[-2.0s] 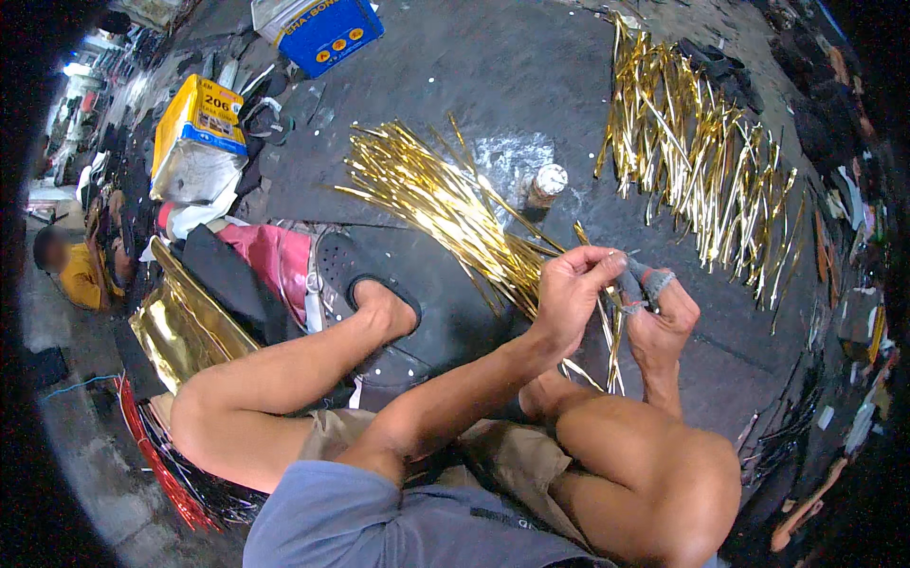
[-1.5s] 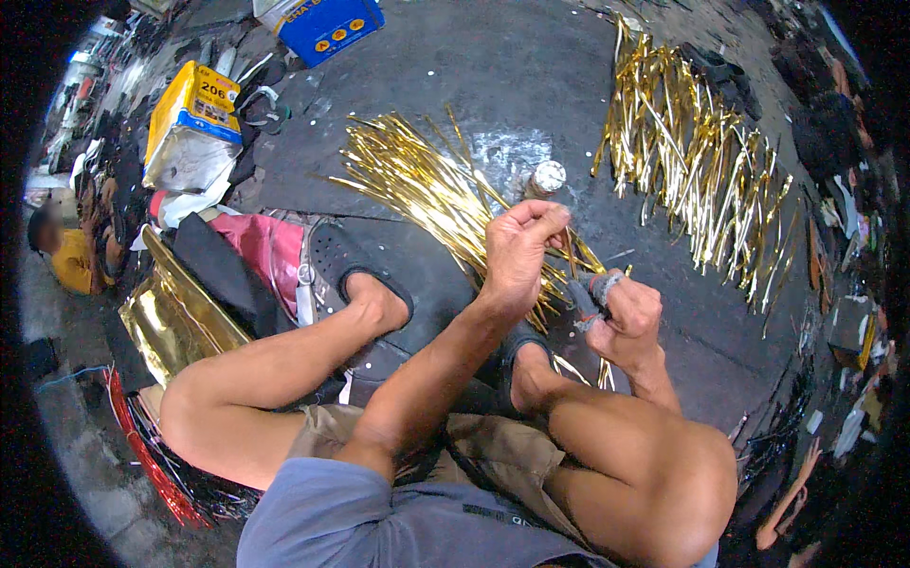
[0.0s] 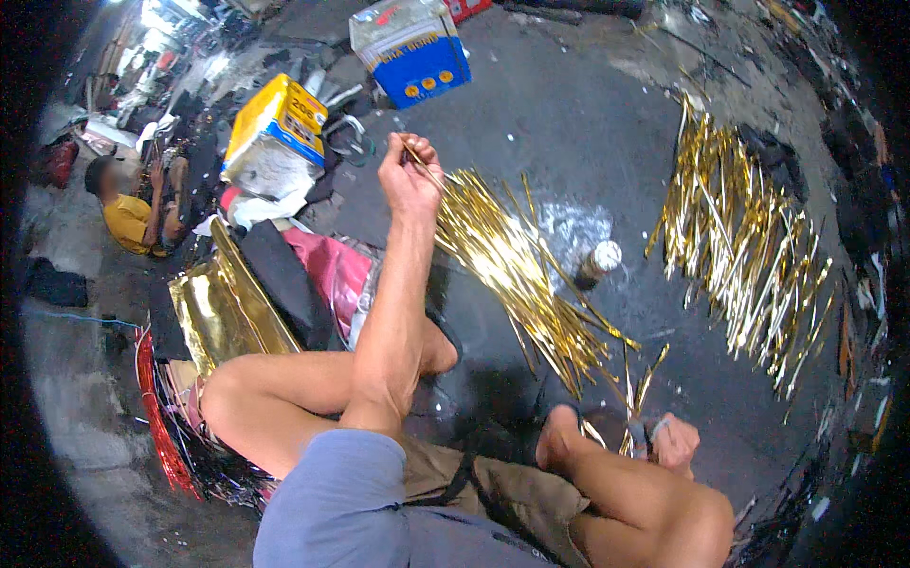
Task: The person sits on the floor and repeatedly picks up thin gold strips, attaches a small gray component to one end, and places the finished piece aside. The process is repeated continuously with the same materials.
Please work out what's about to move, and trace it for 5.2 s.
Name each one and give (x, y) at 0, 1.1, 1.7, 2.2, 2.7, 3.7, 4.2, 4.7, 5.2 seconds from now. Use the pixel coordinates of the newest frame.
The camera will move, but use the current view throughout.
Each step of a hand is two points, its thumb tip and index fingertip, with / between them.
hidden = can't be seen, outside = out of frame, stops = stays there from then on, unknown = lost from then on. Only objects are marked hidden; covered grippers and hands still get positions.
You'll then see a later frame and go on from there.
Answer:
thin gold strip: hidden (683, 210) (637, 158) (731, 334) (678, 389) (698, 448) (653, 385) (565, 315) (544, 300)
left hand: (390, 133)/(401, 138) (665, 260)/(670, 258) (626, 151)/(627, 148) (743, 254)/(741, 238) (514, 174)/(525, 170) (636, 330)/(635, 317) (636, 291)/(633, 287) (466, 174)/(466, 175) (433, 164)/(428, 168)
right hand: (645, 440)/(656, 436) (644, 401)/(655, 393) (698, 332)/(715, 315) (772, 253)/(799, 198) (776, 473)/(774, 470) (649, 383)/(659, 355) (642, 370)/(660, 360) (621, 424)/(633, 402) (625, 444)/(637, 425)

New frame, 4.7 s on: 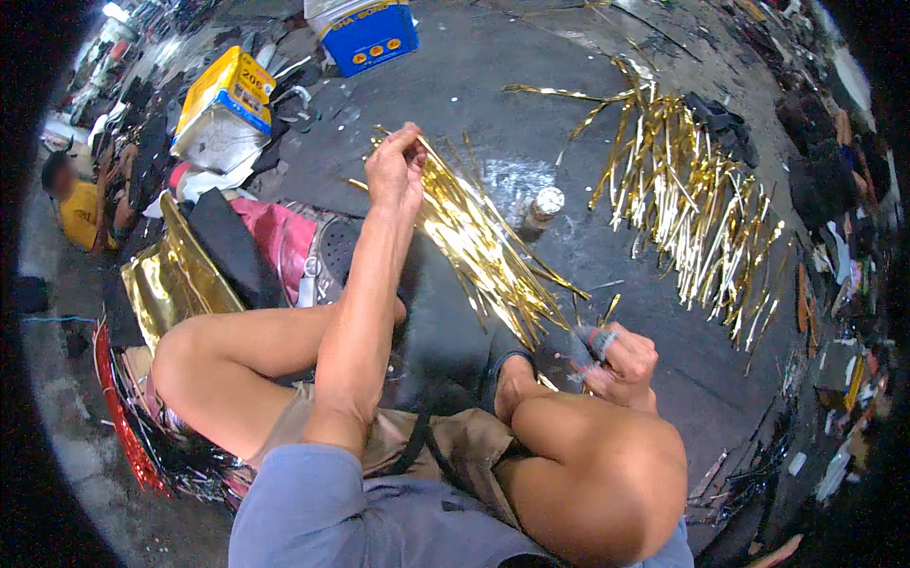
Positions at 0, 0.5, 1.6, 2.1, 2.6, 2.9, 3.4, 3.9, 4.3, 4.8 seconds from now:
thin gold strip: (509, 253) (488, 245) (592, 364) (586, 329) (584, 319) (549, 276) (487, 279) (451, 239) (449, 234) hidden
left hand: (409, 126)/(410, 128) (379, 125)/(375, 129) (612, 331)/(608, 323) (599, 285)/(592, 277) (582, 262)/(580, 264) (541, 224)/(538, 227) (404, 160)/(397, 166) (390, 149)/(379, 153) (382, 132)/(388, 128) (384, 124)/(392, 119)
right hand: (577, 364)/(586, 338) (584, 388)/(594, 367) (600, 355)/(620, 334) (596, 313)/(606, 304) (584, 296)/(593, 283) (559, 315)/(568, 301) (571, 388)/(575, 368) (544, 359)/(545, 349) (539, 351)/(543, 348) (571, 327)/(577, 323)

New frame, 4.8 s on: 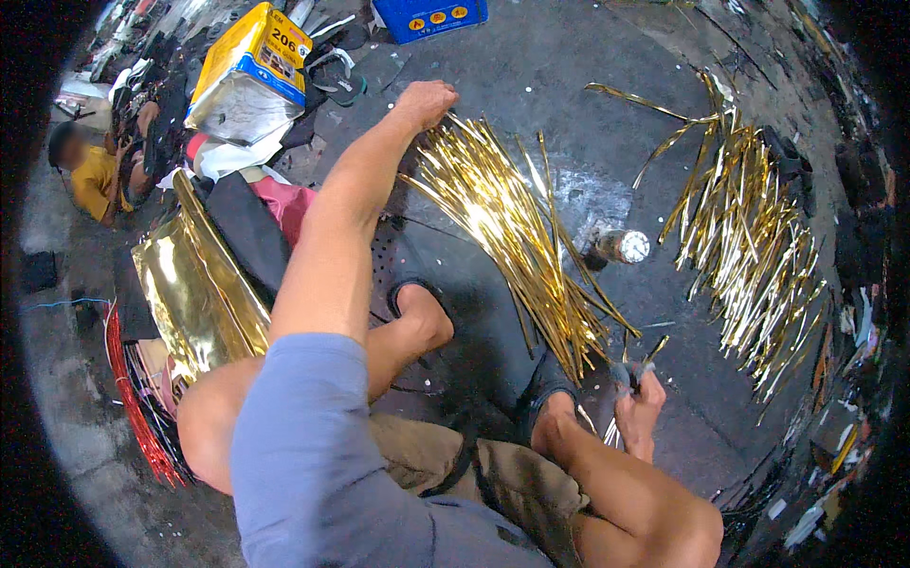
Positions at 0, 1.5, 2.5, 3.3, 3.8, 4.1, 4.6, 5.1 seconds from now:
thin gold strip: hidden (798, 485) (817, 365) (672, 372) (652, 354) (614, 322) (553, 311) hidden
left hand: (439, 106)/(449, 101) (821, 426)/(845, 418) (851, 325)/(862, 321) (668, 351)/(670, 339) (647, 304)/(647, 298) (553, 195)/(554, 197) (443, 134)/(440, 139) (707, 295)/(715, 291)
right hand: (620, 373)/(627, 369) (766, 532)/(750, 510) (739, 437)/(759, 438) (666, 395)/(680, 381) (652, 384)/(668, 374) (636, 418)/(648, 403) (616, 432)/(625, 415) (598, 372)/(606, 368)

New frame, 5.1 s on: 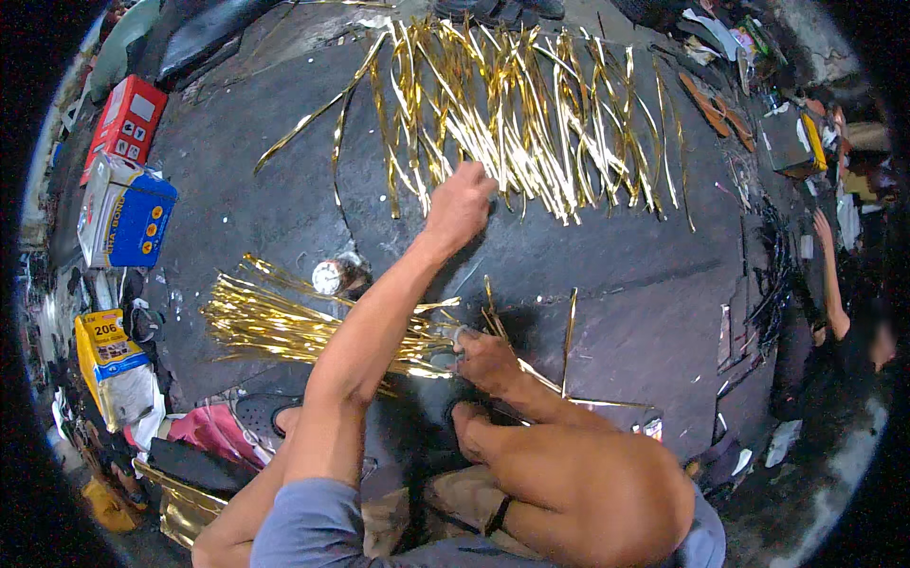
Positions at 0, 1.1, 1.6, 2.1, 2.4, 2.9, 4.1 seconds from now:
thin gold strip: (469, 135) (481, 347) (440, 355) (356, 347) (334, 358) (343, 365) hidden
left hand: (485, 205)/(490, 191) (479, 328)/(475, 309) (416, 317)/(419, 303) (295, 306)/(297, 306) (231, 308)/(232, 309) (215, 313)/(220, 319) (527, 164)/(527, 159)
right hand: (455, 360)/(462, 349) (492, 344)/(495, 320) (445, 338)/(448, 325) (428, 379)/(416, 364) (464, 400)/(454, 385) (513, 406)/(512, 381) (527, 327)/(530, 310)

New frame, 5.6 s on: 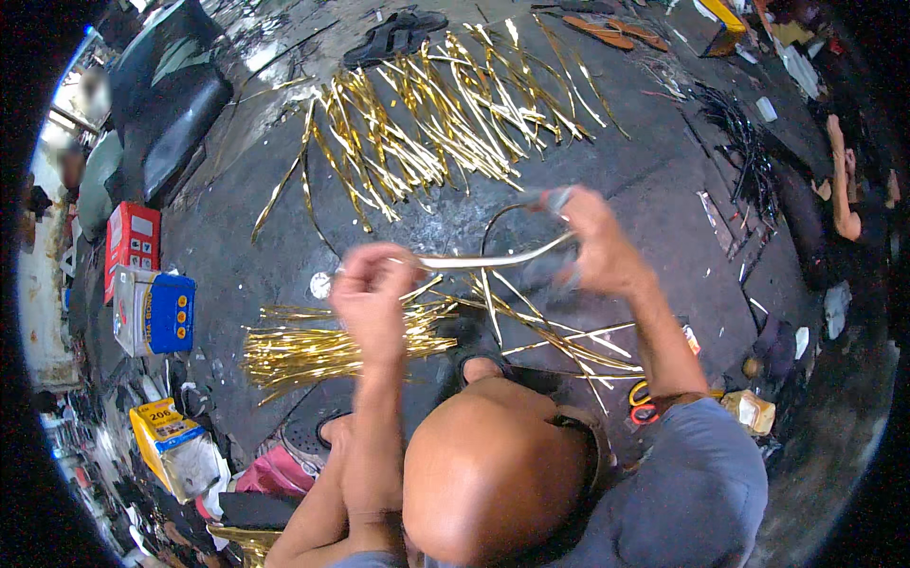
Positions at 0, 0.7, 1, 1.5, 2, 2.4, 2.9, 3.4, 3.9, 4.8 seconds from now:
thin gold strip: (498, 260) (407, 298) (404, 315) (344, 339) (346, 360) hidden hidden hidden hidden hidden
thin gold strip: (491, 224) (491, 224) (491, 224) (491, 224) (491, 224) (504, 219) (567, 265) (645, 281) (445, 271) (378, 316)
left hand: (405, 260)/(398, 252) (387, 302)/(382, 291) (374, 299)/(373, 295) (269, 329)/(270, 328) (234, 369)/(236, 372) (247, 374)/(245, 390) (469, 268)/(468, 247) (588, 264)/(598, 244) (422, 288)/(422, 277) (344, 320)/(335, 310)
right hand: (543, 260)/(543, 200) (424, 309)/(407, 294) (407, 315)/(403, 299) (434, 345)/(424, 331) (487, 350)/(461, 336) (497, 252)/(498, 241) (562, 243)/(571, 213) (673, 273)/(655, 268) (458, 317)/(441, 254) (384, 330)/(361, 307)

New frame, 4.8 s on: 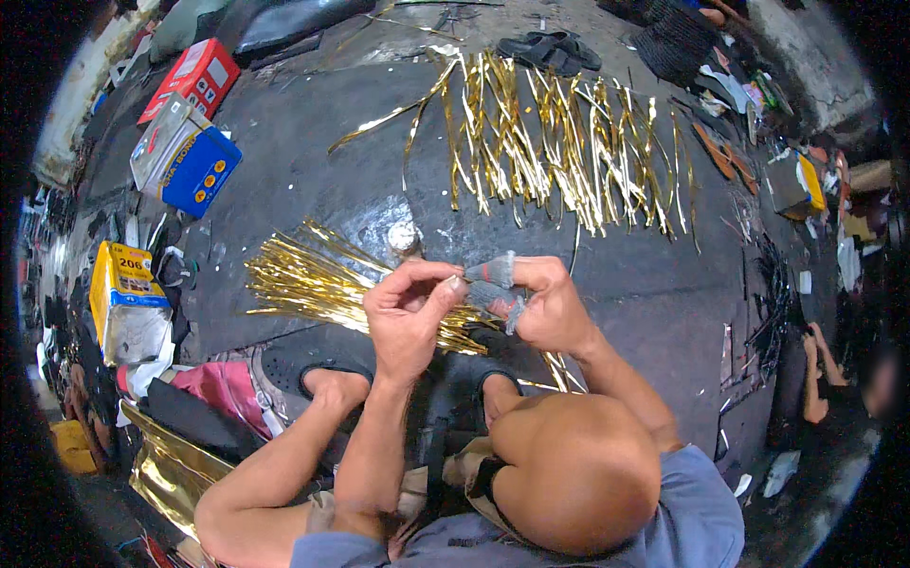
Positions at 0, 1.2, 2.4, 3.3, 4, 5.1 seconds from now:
thin gold strip: (476, 291) (448, 285) hidden hidden hidden hidden
thin gold strip: hidden hidden (568, 244) (575, 329) (512, 308) (426, 297)
left hand: (451, 278)/(451, 264) (399, 244)/(397, 243) (278, 275)/(249, 284) (540, 287)/(541, 288) (503, 275)/(498, 272) (377, 253)/(374, 255)
right hand: (485, 308)/(475, 275) (487, 325)/(480, 302) (562, 238)/(588, 234) (631, 392)/(649, 370) (506, 300)/(510, 278) (474, 332)/(470, 316)

